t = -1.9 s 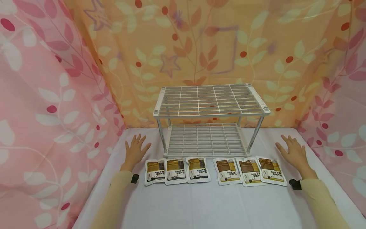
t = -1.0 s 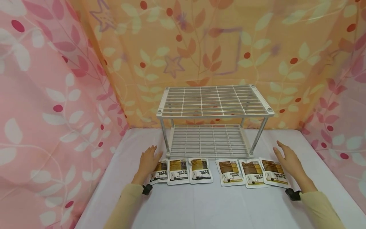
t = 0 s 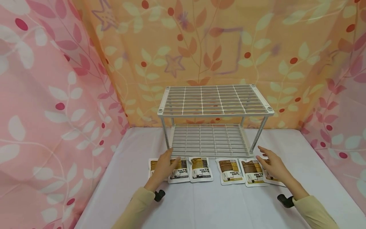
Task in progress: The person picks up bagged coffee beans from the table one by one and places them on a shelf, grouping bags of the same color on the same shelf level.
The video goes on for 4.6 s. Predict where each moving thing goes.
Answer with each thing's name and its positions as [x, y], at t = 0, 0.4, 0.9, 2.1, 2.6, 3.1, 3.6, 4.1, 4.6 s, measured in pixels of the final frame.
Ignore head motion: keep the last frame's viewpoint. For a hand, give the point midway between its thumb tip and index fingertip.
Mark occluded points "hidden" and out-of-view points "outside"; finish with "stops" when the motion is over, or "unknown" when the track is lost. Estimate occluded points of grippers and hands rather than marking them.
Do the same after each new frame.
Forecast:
white and brown coffee bag: [230, 171] [230, 171] [230, 171] [230, 171] [230, 171] [228, 170] [227, 170] [227, 170] [226, 164]
left hand: [175, 153] [185, 154] [198, 160] [222, 172] [224, 173] [226, 176] [223, 176] [222, 176] [221, 171]
right hand: [258, 153] [251, 155] [244, 161] [236, 167] [232, 171] [231, 174] [233, 175] [233, 176] [232, 171]

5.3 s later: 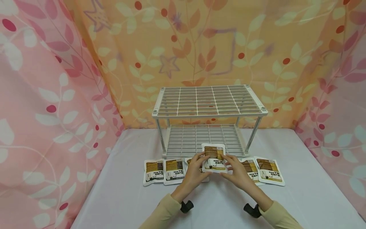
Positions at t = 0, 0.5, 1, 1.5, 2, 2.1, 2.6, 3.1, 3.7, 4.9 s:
white and brown coffee bag: [214, 158] [210, 153] [203, 148] [196, 143] [190, 137] [189, 136] [184, 128] [180, 121] [176, 112] [175, 109]
left hand: [210, 165] [206, 161] [198, 157] [191, 153] [185, 148] [184, 147] [177, 140] [173, 132] [169, 122] [166, 114]
right hand: [220, 165] [216, 161] [209, 157] [202, 153] [197, 147] [196, 146] [191, 139] [187, 131] [183, 121] [179, 115]

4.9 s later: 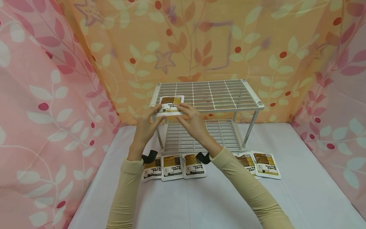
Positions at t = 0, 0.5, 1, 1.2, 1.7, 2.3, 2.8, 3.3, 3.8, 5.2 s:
left hand: [162, 111] [161, 110] [159, 111] [159, 112] [163, 120] [170, 128] [182, 133] [192, 138] [201, 144] [220, 161]
right hand: [175, 111] [174, 110] [175, 111] [176, 112] [181, 119] [193, 126] [201, 131] [211, 135] [216, 141] [232, 154]

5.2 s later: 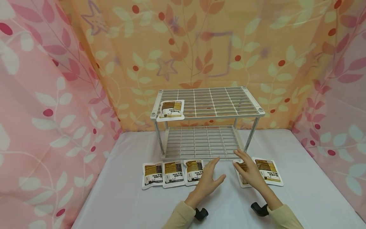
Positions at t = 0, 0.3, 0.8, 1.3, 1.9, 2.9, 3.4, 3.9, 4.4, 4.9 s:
white and brown coffee bag: [248, 173] [248, 173] [248, 173] [248, 173] [247, 173] [240, 172] [238, 171] [234, 168] [229, 164] [223, 160]
left hand: [222, 167] [224, 169] [231, 174] [237, 177] [241, 178] [236, 179] [232, 177] [227, 174] [222, 170] [216, 165]
right hand: [234, 159] [237, 161] [243, 165] [250, 168] [248, 169] [240, 175] [239, 175] [237, 172] [232, 169] [226, 165]

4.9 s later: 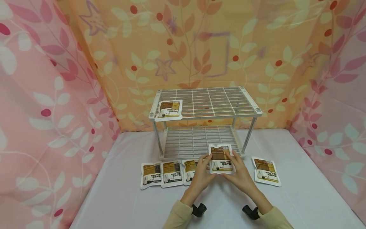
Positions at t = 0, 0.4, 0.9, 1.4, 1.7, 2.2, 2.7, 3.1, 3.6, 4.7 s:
white and brown coffee bag: [221, 159] [217, 154] [213, 149] [210, 143] [210, 140] [208, 134] [207, 126] [206, 120] [205, 114] [205, 108]
left hand: [214, 164] [210, 161] [206, 156] [203, 153] [203, 151] [202, 147] [201, 139] [200, 133] [200, 125] [201, 117]
right hand: [224, 164] [220, 161] [216, 156] [215, 152] [214, 151] [213, 147] [211, 138] [209, 132] [209, 124] [207, 115]

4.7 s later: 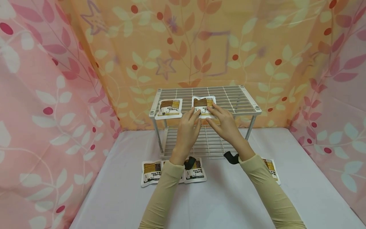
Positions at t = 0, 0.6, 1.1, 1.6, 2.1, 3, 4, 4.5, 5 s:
left hand: [201, 115] [200, 115] [203, 119] [213, 127] [219, 138] [229, 151] [237, 161] [245, 170] [252, 175]
right hand: [206, 114] [206, 113] [206, 114] [212, 118] [217, 125] [228, 139] [241, 156] [253, 162] [264, 168]

